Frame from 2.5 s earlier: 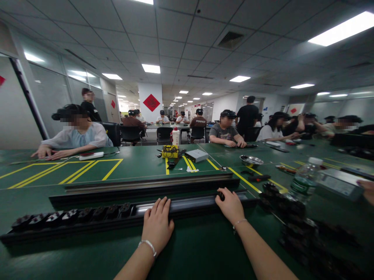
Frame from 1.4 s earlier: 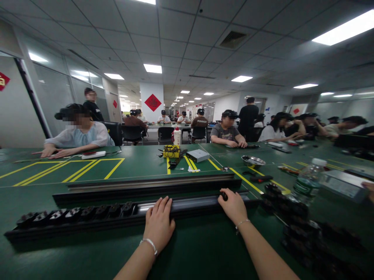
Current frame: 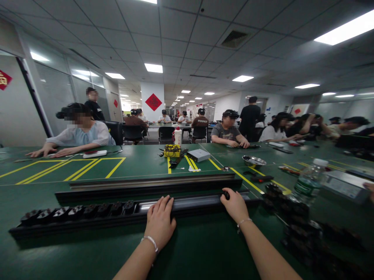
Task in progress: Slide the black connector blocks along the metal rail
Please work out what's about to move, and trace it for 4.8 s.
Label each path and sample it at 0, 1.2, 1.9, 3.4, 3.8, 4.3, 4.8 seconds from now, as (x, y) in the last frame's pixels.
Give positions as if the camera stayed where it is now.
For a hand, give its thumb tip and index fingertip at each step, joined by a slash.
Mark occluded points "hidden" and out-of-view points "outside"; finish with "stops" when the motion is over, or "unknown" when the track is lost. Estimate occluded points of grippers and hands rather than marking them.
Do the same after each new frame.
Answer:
right hand: (224, 195)/(222, 191) (225, 195)/(224, 191) (227, 194)/(226, 190) (228, 194)/(227, 190) (229, 194)/(228, 190) stops

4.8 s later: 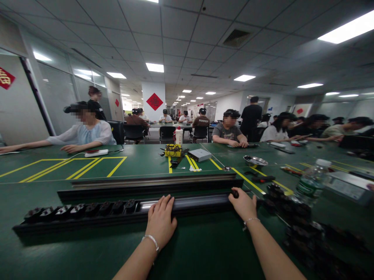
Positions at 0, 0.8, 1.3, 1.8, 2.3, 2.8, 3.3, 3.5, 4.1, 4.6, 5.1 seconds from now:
right hand: (232, 194)/(231, 190) (232, 194)/(232, 190) (232, 194)/(232, 190) (233, 194)/(232, 190) (233, 194)/(233, 189) (234, 193)/(234, 189) (235, 193)/(235, 189) (235, 193)/(235, 189) (237, 194)/(237, 189) stops

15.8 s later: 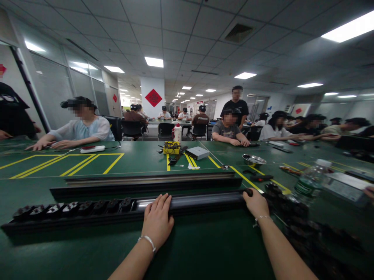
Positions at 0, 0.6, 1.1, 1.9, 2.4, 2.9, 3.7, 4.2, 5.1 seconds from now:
black connector block: (249, 192) (249, 192) (250, 192) (253, 192) (254, 193) (256, 192) (258, 192) (258, 192) (270, 196)
right hand: (245, 192)/(246, 190) (245, 191)/(247, 190) (246, 192)/(248, 190) (248, 193)/(250, 191) (249, 192)/(251, 190) (251, 192)/(254, 190) (253, 191)/(257, 190) (253, 191)/(257, 189) (265, 198)/(269, 193)

